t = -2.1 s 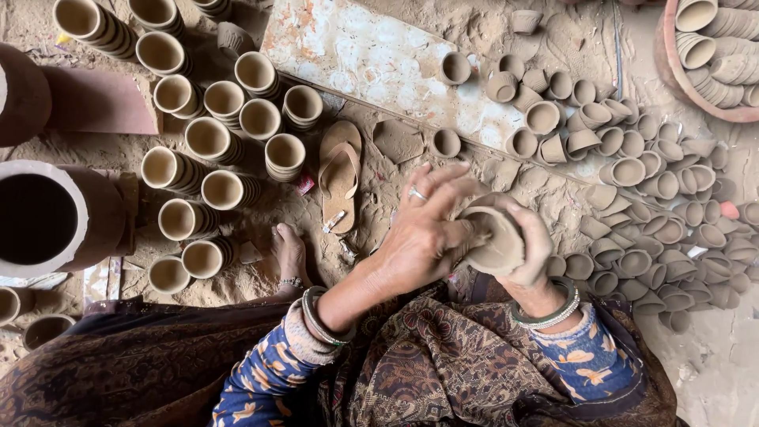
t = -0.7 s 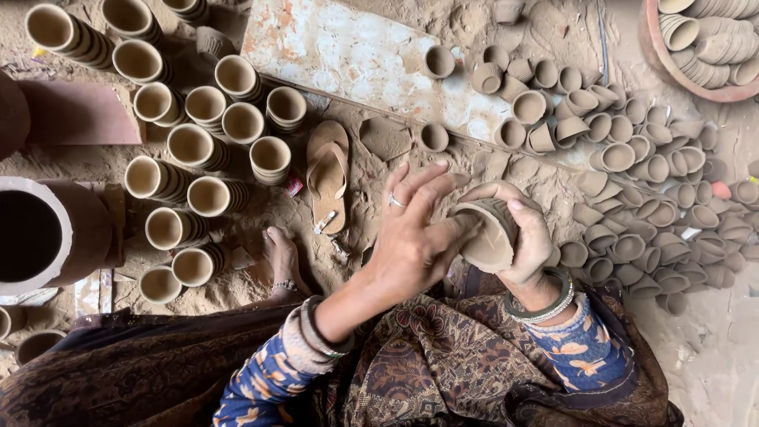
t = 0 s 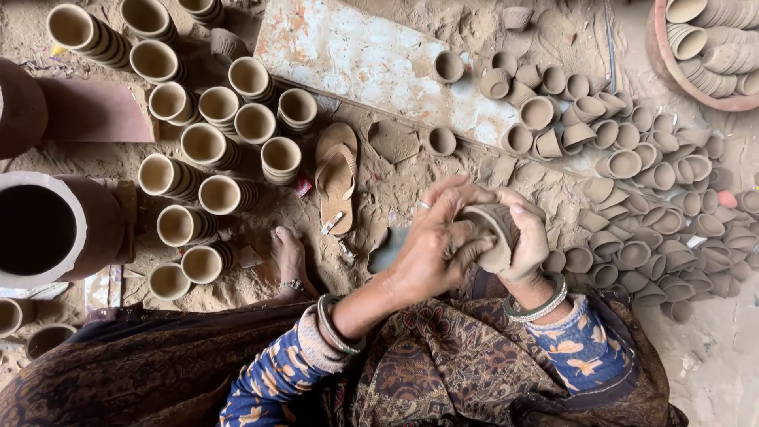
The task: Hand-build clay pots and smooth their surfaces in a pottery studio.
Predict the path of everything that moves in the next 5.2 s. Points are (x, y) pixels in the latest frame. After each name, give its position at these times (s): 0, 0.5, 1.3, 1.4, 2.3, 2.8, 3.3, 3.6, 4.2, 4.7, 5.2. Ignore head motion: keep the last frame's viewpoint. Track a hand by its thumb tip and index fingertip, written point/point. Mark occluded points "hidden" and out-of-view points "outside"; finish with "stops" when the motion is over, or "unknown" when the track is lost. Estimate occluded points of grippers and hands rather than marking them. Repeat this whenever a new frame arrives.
small unfired clay bowl: (490, 237) (489, 231) (486, 250) (490, 246) (570, 184) (518, 192) (470, 206) hidden hidden hidden hidden
gray-green sandpaper sheet: (387, 250) (387, 250) (387, 250) (387, 250) (425, 215) (728, 224) (700, 238) outside (581, 281) hidden (709, 206)
left hand: (488, 249)/(486, 234) (484, 239)/(484, 227) (358, 165)/(359, 164) (353, 175)/(352, 174) (397, 221)/(395, 218) (407, 187)/(401, 139) (442, 218)/(446, 172) (466, 227)/(466, 171) (509, 312)/(543, 283) (471, 188)/(487, 148) (481, 232)/(487, 180)
right hand: (508, 217)/(504, 197) (523, 202)/(481, 197) (520, 212)/(470, 219) (519, 214)/(468, 219) (621, 178)/(578, 165) (557, 181)/(511, 180) (504, 179)/(472, 175) (479, 198)/(458, 210) (502, 272)/(479, 273) (459, 220)/(468, 218) (454, 220)/(444, 225)

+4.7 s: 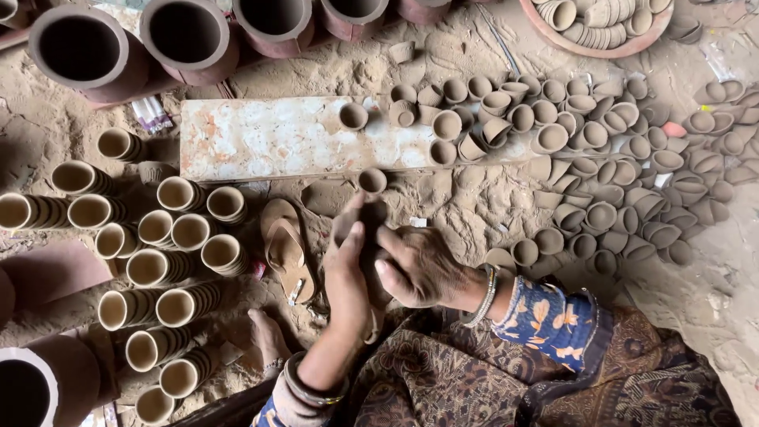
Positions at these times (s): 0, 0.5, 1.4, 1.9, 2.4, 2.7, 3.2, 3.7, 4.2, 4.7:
small unfired clay bowl: hidden hidden (376, 296) hidden hidden hidden hidden hidden (381, 318) (428, 245)
gray-green sandpaper sheet: (359, 231) (363, 232) (370, 253) (360, 271) (412, 310) (349, 242) (402, 312) (319, 247) (353, 263) (261, 262)
left hand: (357, 233)/(362, 193) (368, 271)/(360, 224) (398, 290)/(389, 243) (379, 269)/(373, 228) (421, 278)/(412, 251) (364, 244)/(370, 227) (416, 299)/(406, 276) (354, 253)/(365, 240) (373, 230)/(390, 234) (319, 240)/(315, 225)
right hand: (375, 260)/(392, 253) (373, 261)/(376, 266) (370, 291)/(387, 273) (374, 272)/(376, 266) (368, 278)/(375, 276) (380, 272)/(393, 274) (369, 301)/(356, 281) (364, 303)/(376, 296) (377, 307)/(380, 292) (437, 209)/(403, 226)

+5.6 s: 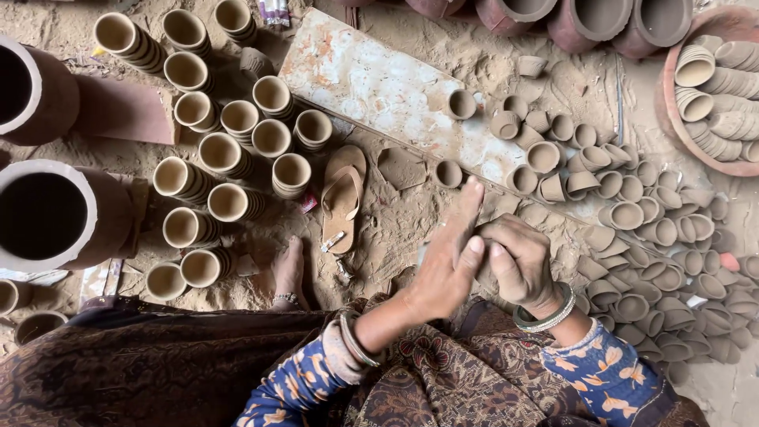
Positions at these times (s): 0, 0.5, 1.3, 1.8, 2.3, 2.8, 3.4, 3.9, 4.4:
small unfired clay bowl: hidden hidden (486, 262) (524, 236) (508, 237) (500, 237) (489, 238) (494, 245) (513, 235)
gray-green sandpaper sheet: (427, 256) (429, 270) (463, 223) (413, 194) (411, 196) (436, 237) (442, 257) (434, 218) (492, 262)
left hand: (479, 239)/(477, 188) (496, 253)/(497, 197) (467, 224)/(478, 182) (414, 203)/(420, 173) (417, 207)/(418, 189) (477, 269)/(510, 243) (497, 273)/(499, 230) (451, 250)/(487, 249) (510, 273)/(516, 245)
right hand: (496, 241)/(483, 237) (494, 228)/(494, 223) (507, 234)/(485, 229) (554, 207)/(497, 213) (534, 204)/(494, 206) (521, 207)/(494, 210) (512, 203)/(486, 215) (506, 218)/(489, 239) (546, 213)/(511, 204)

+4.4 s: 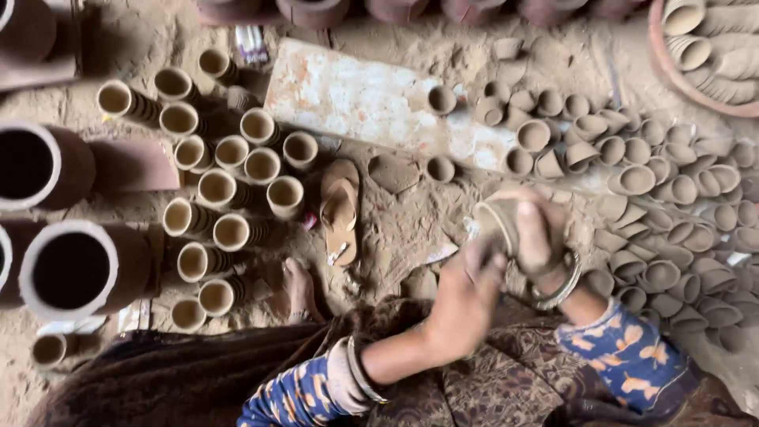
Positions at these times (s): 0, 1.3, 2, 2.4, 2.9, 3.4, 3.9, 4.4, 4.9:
small unfired clay bowl: (499, 225) (536, 240) (514, 238) (501, 238) (489, 230) (486, 238) (532, 235) (486, 209) (469, 221)
gray-green sandpaper sheet: (480, 255) (388, 206) (426, 238) (445, 263) (456, 246) (463, 262) (392, 192) (419, 207) (425, 237)
left hand: (499, 263)/(502, 235) (397, 227)/(396, 163) (476, 265)/(491, 223) (479, 283)/(505, 244) (477, 268)/(487, 251) (469, 269)/(486, 256) (401, 224)/(393, 154) (428, 226)/(422, 176) (418, 209)/(438, 176)
right hand: (527, 199)/(494, 195) (544, 193)/(502, 224) (523, 200)/(495, 205) (522, 210)/(490, 208) (483, 215)/(478, 212) (494, 215)/(484, 230) (545, 192)/(496, 227) (523, 185)/(490, 180) (455, 242)/(479, 179)

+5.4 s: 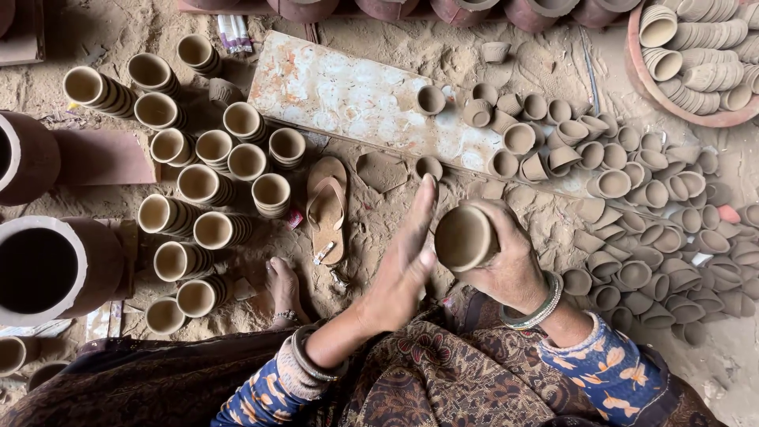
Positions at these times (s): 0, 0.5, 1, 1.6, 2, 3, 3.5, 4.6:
small unfired clay bowl: (465, 238) hidden hidden hidden hidden (425, 302) (495, 241) (458, 219)
gray-green sandpaper sheet: (426, 247) (435, 281) (444, 314) (438, 287) (435, 272) (395, 229) (380, 214) (382, 210)
left hand: (430, 254)/(429, 191) (445, 280)/(456, 247) (478, 357)/(503, 323) (441, 257)/(448, 209) (449, 282)/(470, 250) (429, 225)/(449, 216) (382, 194)/(388, 165) (378, 196)/(389, 164)
right hand: (445, 261)/(466, 204) (435, 277)/(435, 260) (434, 286)/(434, 272) (417, 290)/(421, 252) (423, 271)/(422, 262) (443, 294)/(422, 270) (519, 201)/(468, 210) (453, 230)/(456, 198)

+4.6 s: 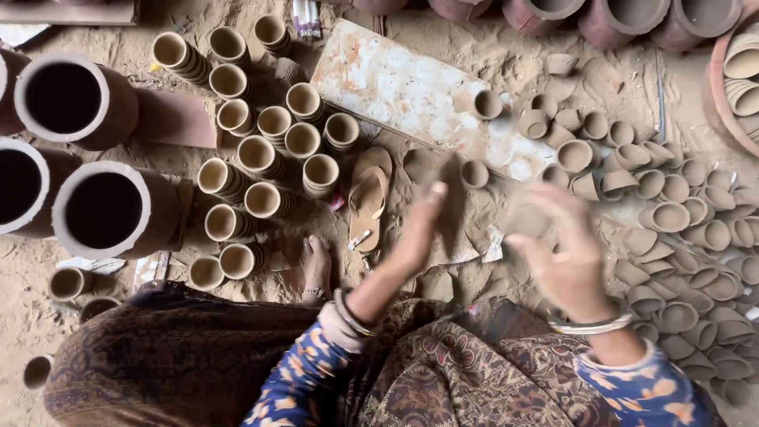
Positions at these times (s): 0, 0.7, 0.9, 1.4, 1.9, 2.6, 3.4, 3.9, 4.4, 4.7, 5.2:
small unfired clay bowl: (528, 222) (572, 255) (565, 251) (567, 246) (542, 261) (554, 253) (551, 262) (551, 263) (537, 254) (516, 240) (516, 237)
gray-green sandpaper sheet: (446, 202) (437, 191) (445, 200) (432, 209) (476, 244) (482, 242) (468, 246) (475, 240) (476, 261) (461, 215) (469, 222)
left hand: (449, 186)/(459, 158) (423, 175)/(441, 148) (431, 182)/(447, 167) (466, 225)/(476, 173) (526, 290)/(558, 258) (505, 273)/(551, 253) (523, 294)/(558, 259) (519, 295)/(565, 265) (513, 304)/(551, 267) (496, 261)/(530, 246) (502, 259)/(531, 238)
right hand: (518, 232)/(532, 200) (605, 207)/(535, 223) (600, 206)/(535, 216) (603, 205)/(536, 211) (567, 224)/(534, 231) (581, 219)/(548, 225) (574, 226)/(537, 232) (576, 228)/(542, 230) (569, 222)/(529, 230) (549, 208)/(518, 227) (549, 204)/(521, 220)

